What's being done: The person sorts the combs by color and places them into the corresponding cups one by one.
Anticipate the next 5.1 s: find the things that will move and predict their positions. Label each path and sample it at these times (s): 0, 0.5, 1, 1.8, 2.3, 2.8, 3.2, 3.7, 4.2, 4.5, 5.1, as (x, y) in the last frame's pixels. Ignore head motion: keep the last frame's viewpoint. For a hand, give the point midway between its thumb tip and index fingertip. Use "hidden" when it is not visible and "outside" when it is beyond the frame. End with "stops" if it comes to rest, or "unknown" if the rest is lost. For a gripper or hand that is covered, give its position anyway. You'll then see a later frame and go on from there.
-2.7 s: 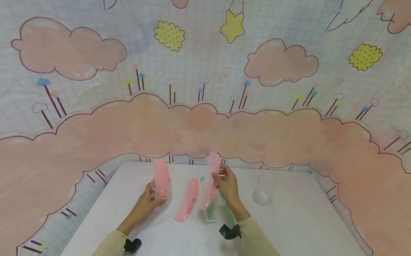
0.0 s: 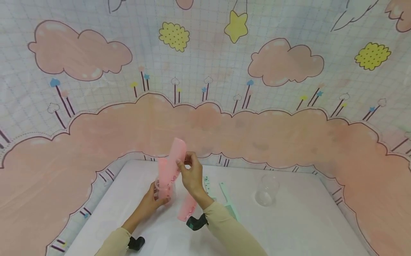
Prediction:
pink comb with flower print: (173, 163) (169, 166) (166, 172) (164, 178) (164, 179) stops
right hand: (175, 158) (169, 159) (166, 165) (164, 173) (164, 176) (164, 178) (165, 179) (172, 175) (183, 174) (186, 177) (192, 183)

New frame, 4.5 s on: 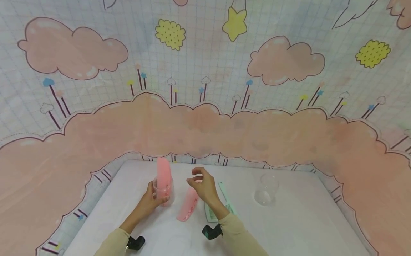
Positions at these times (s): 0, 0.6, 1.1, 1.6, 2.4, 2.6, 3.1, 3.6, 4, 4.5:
pink comb with flower print: (189, 201) (189, 201) (189, 201) (190, 196) (180, 199) (179, 200) (178, 199) (176, 205) (179, 203) (181, 198)
right hand: (185, 175) (191, 182) (192, 184) (191, 186) (185, 188) (184, 188) (184, 187) (183, 190) (187, 189) (192, 181)

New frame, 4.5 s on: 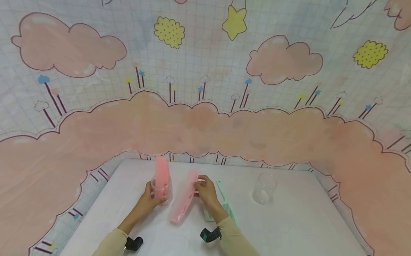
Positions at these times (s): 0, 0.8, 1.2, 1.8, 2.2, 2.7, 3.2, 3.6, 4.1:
pink comb with flower print: (186, 198) (193, 180) (190, 173) (187, 164) (180, 162) (171, 161) (166, 165) (162, 169) (162, 173)
right hand: (191, 179) (198, 166) (198, 162) (193, 155) (188, 154) (178, 153) (169, 157) (164, 159) (163, 164)

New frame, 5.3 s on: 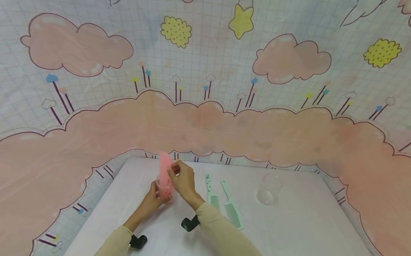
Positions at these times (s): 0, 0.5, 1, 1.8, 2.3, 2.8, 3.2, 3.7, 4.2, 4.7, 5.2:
right hand: (165, 168) (167, 170) (176, 169) (208, 170) (226, 172) (243, 171) (253, 173) (269, 174) (270, 179) (266, 182) (266, 186)

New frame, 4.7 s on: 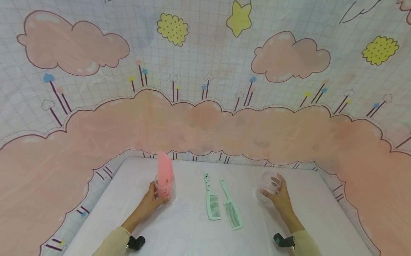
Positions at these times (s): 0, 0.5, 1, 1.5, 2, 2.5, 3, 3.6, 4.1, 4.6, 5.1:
left hand: (161, 188) (161, 188) (159, 188) (152, 179) (158, 177) (184, 180) (198, 184) (200, 185) (202, 186) (204, 186) (205, 188)

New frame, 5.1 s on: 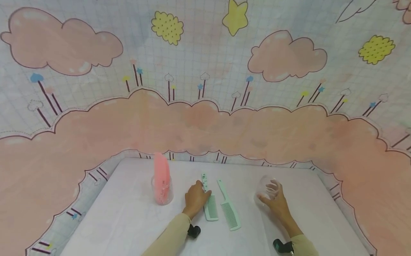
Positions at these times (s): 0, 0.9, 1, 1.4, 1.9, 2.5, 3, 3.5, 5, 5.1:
green comb with patterned handle: (209, 197) (206, 198) (205, 199) (203, 201) (205, 199) (207, 195) (214, 184) (230, 175) (262, 164) (263, 163)
left hand: (202, 189) (202, 193) (202, 193) (200, 191) (203, 188) (204, 184) (210, 176) (225, 169) (255, 158) (256, 158)

